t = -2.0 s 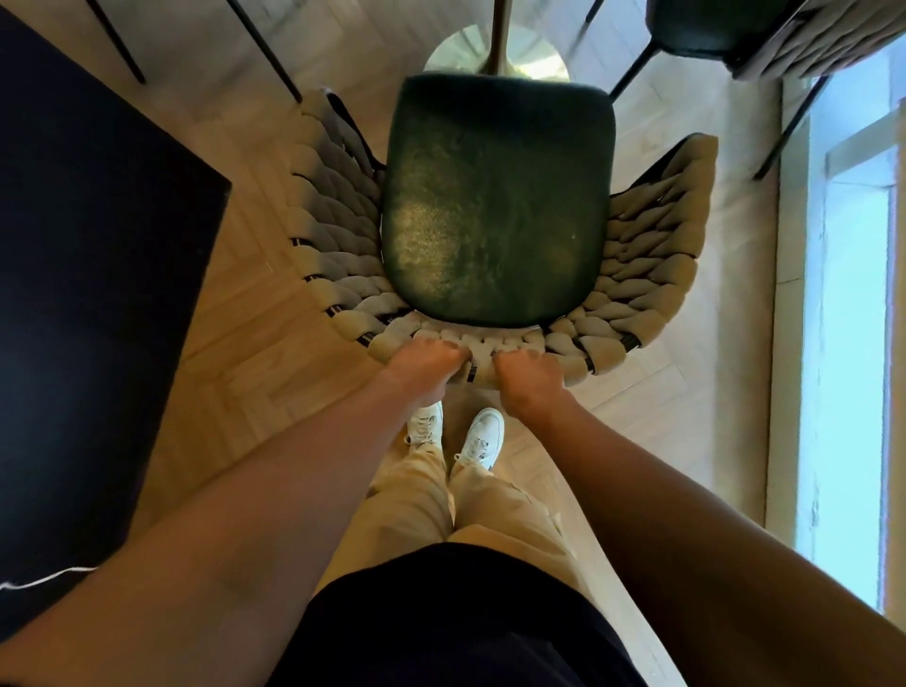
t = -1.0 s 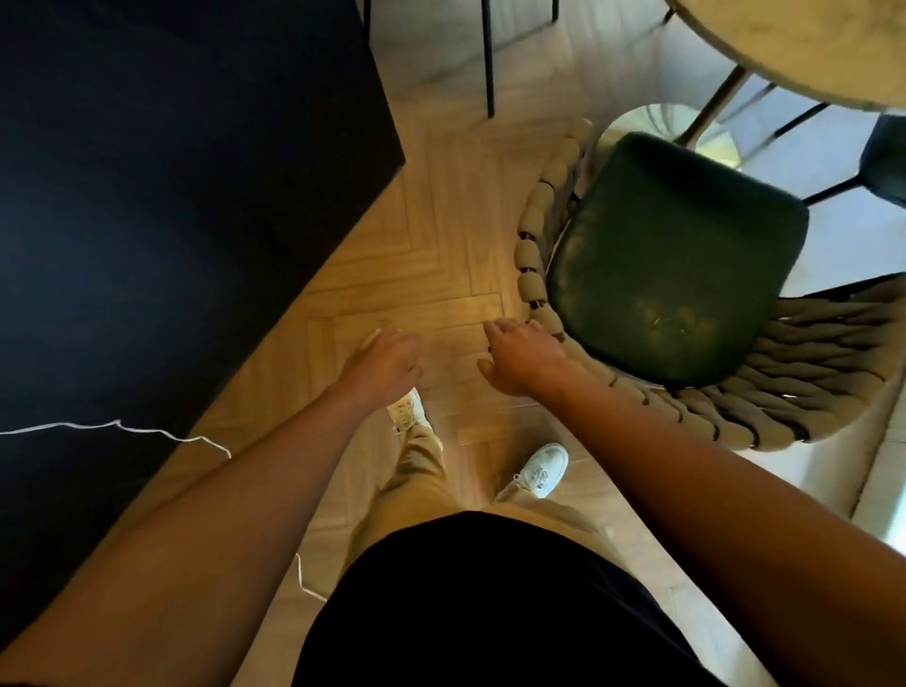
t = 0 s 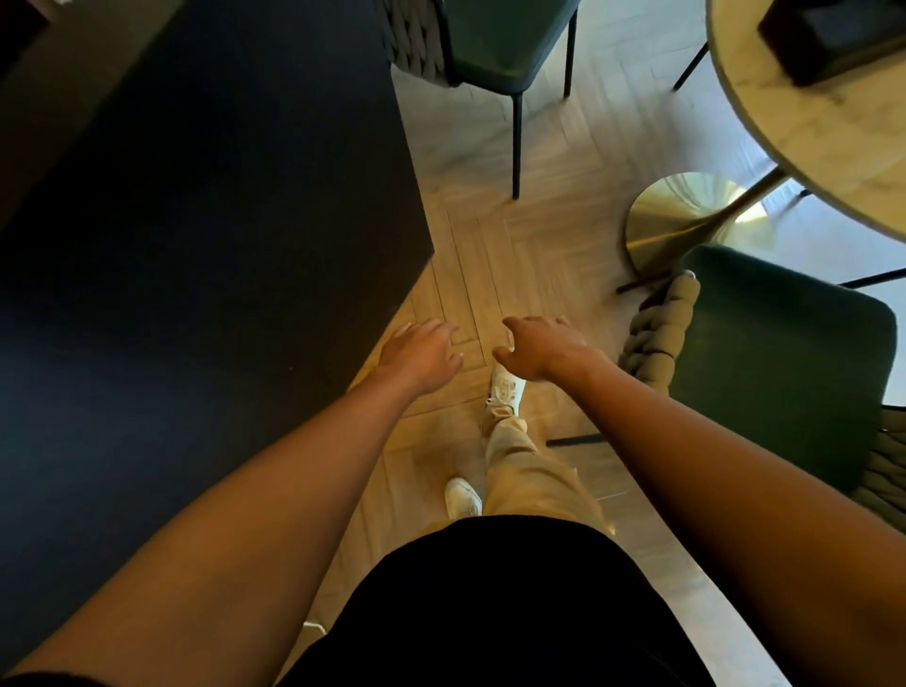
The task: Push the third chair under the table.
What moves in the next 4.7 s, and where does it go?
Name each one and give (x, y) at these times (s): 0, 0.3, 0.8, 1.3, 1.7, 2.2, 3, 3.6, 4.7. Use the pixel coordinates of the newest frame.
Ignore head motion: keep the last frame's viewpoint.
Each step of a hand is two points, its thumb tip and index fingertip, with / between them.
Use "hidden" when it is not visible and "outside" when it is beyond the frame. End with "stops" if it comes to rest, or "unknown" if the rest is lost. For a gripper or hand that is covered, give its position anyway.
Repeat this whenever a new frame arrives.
left hand: (464, 352)/(459, 319) (479, 240)/(472, 217) (484, 115)/(476, 101) (493, 6)/outside outside outside outside outside outside
right hand: (495, 347)/(506, 322) (504, 239)/(515, 227) (504, 120)/(512, 111) (505, 5)/(515, 3) outside outside outside outside outside

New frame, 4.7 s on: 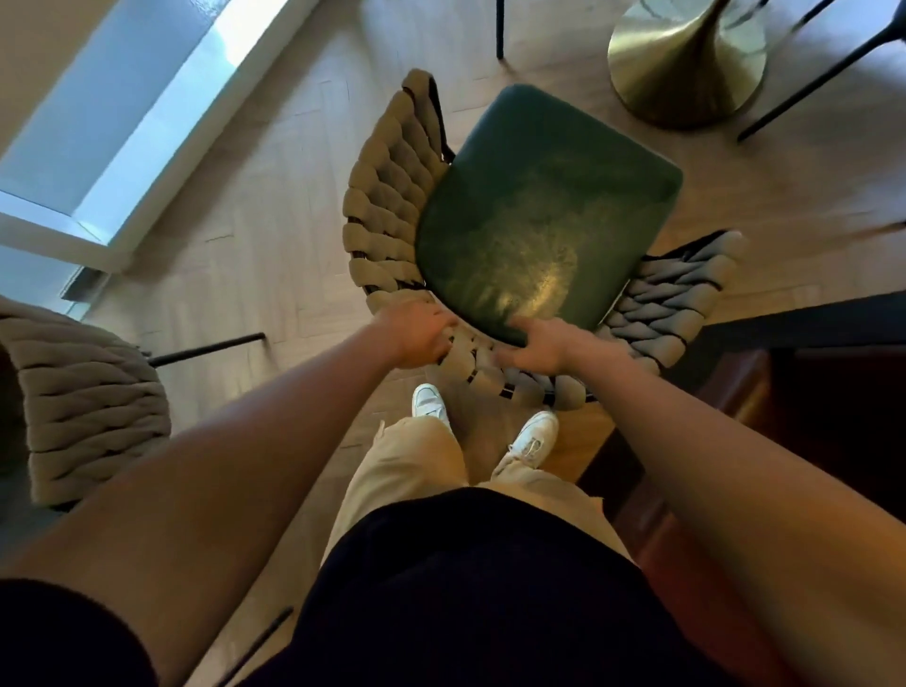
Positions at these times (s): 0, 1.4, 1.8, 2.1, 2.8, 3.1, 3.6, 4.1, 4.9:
green chair with woven beige back: (531, 241) (540, 225) (553, 200) (566, 171) (612, 126) (628, 112) (627, 92) (625, 99) (650, 83)
left hand: (455, 337)/(456, 319) (446, 320)/(462, 312) (475, 287)/(489, 277) (494, 235)/(503, 232) (530, 148)/(545, 148) (560, 136)/(576, 134) (561, 127)/(575, 126) (559, 138)/(574, 127) (510, 51)/(506, 33)
right hand: (489, 356)/(509, 323) (485, 352)/(489, 330) (512, 315)/(517, 298) (528, 268)/(532, 256) (571, 177)/(575, 165) (608, 159)/(606, 146) (611, 152)/(607, 142) (599, 161)/(601, 148) (540, 29)/(540, 32)

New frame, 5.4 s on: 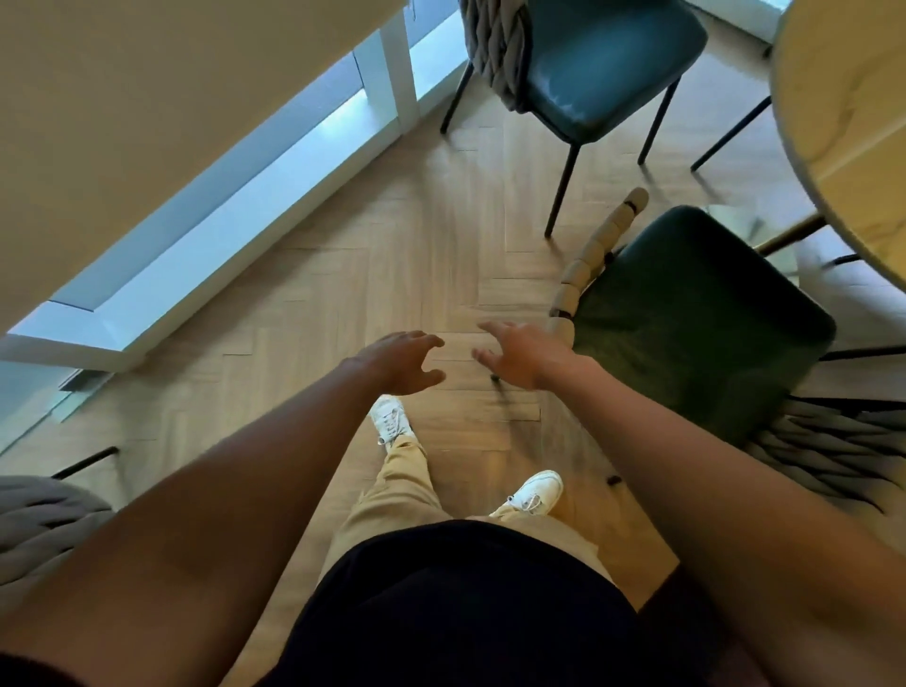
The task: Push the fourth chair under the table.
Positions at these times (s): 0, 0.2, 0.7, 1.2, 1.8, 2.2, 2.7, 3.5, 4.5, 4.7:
green chair with woven beige back: (587, 59) (587, 59) (587, 59) (587, 59) (587, 59) (587, 59) outside (600, 25) (603, 51) (607, 53)
left hand: (445, 372)/(441, 337) (398, 323)/(397, 291) (339, 218)/(344, 191) (381, 109)/(384, 91) outside outside outside (486, 13)/(498, 25) outside/(487, 1) outside
right hand: (472, 349)/(479, 317) (423, 305)/(438, 279) (373, 199)/(398, 179) (420, 92)/(443, 78) outside outside outside (530, 56)/(535, 53) (529, 8)/(521, 59) (524, 22)/(525, 56)

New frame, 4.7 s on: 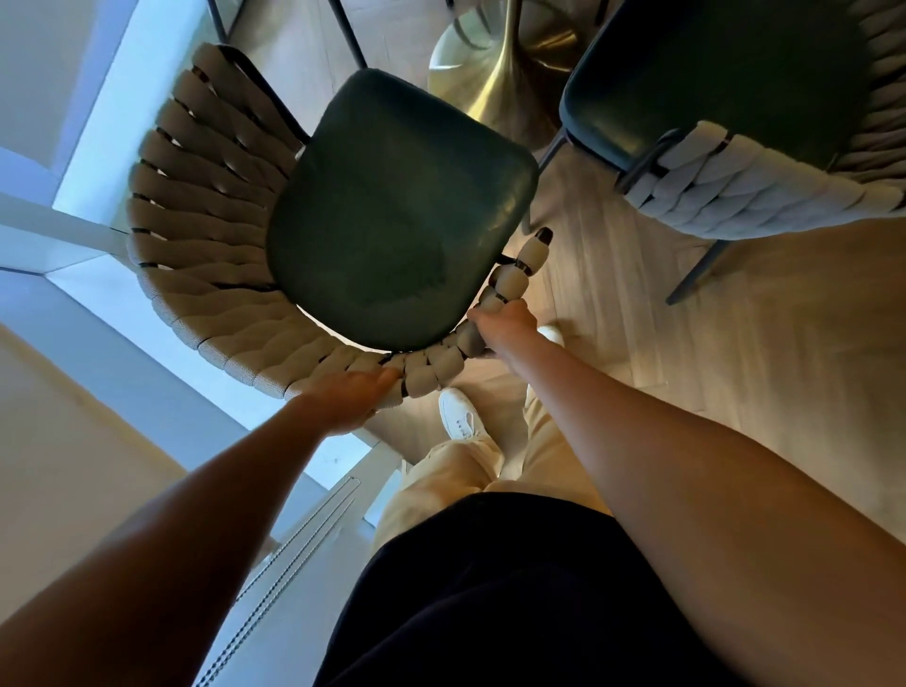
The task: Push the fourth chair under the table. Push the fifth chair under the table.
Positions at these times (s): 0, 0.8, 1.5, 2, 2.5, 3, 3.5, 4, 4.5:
green chair with woven beige back: (736, 96) (736, 96) (736, 96) (736, 96) (736, 96) (741, 88) (738, 97) (767, 85) (777, 83)
green chair with woven beige back: (368, 220) (369, 190) (377, 173) stops
left hand: (382, 402)/(401, 370) (394, 361)/(405, 335) (411, 372)/(412, 330) (518, 306)/(515, 283) (665, 245)/(676, 193) (771, 181)/(807, 136) (752, 183)/(790, 148) (791, 177)/(834, 140) (791, 179)/(836, 141)
right hand: (468, 313)/(489, 308) (475, 271)/(495, 265) (474, 283)/(488, 283) (590, 284)/(612, 258) (760, 230)/(771, 207) (840, 212)/(829, 173) (818, 201)/(812, 178) (862, 190)/(859, 167) (856, 200)/(853, 178)

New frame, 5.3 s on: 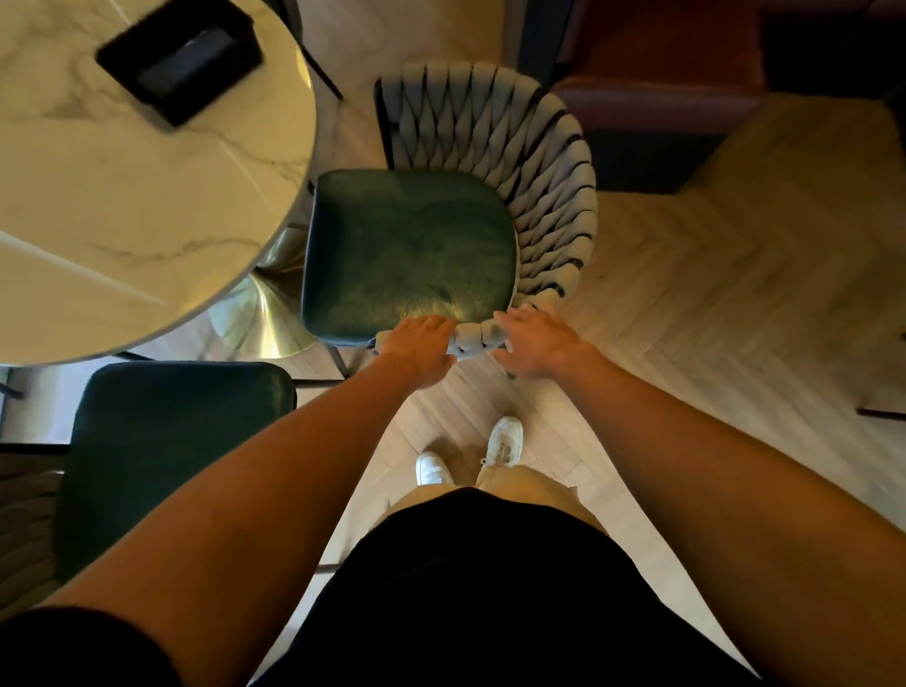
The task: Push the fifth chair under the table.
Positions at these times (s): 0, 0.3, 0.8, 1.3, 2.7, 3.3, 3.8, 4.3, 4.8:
left hand: (457, 355)/(456, 324) (480, 338)/(479, 309) (547, 266)/(533, 245) (588, 189)/(561, 178) (500, 103)/(471, 122) (484, 128)/(457, 152) (449, 130)/(436, 163) (416, 105)/(407, 139) (391, 70)/(374, 102)
right hand: (493, 346)/(495, 308) (511, 336)/(515, 309) (579, 250)/(571, 230) (629, 164)/(610, 148) (473, 49)/(441, 63) (456, 83)/(423, 104) (405, 101)/(388, 133) (390, 88)/(375, 122) (360, 41)/(337, 71)

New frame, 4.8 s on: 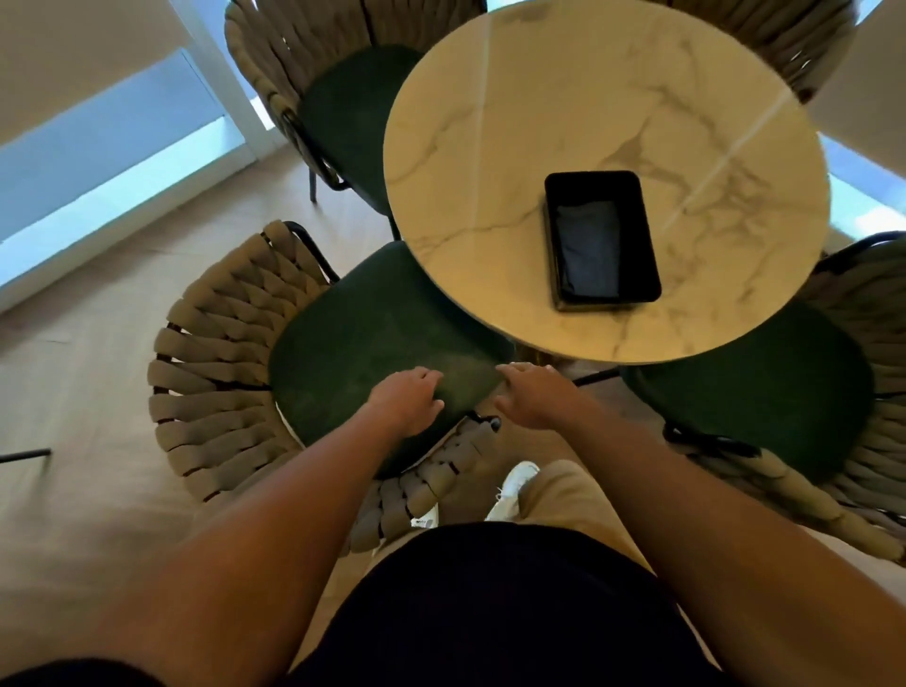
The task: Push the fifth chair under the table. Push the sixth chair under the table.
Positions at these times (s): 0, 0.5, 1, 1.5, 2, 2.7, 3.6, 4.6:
green chair with woven beige back: (779, 390) (779, 390) (779, 390) (817, 387) (806, 398) (768, 403) (788, 402) outside
left hand: (443, 400)/(440, 369) (595, 428)/(584, 394) (720, 463)/(715, 431) (827, 506)/(829, 470) (797, 516)/(797, 489) (730, 520)/(732, 491) (746, 520)/(743, 481) outside
right hand: (495, 398)/(497, 363) (657, 431)/(653, 402) (793, 480)/(795, 452) (876, 539)/(867, 500) (868, 561)/(855, 538) (791, 565)/(776, 533) (785, 549)/(775, 498) outside

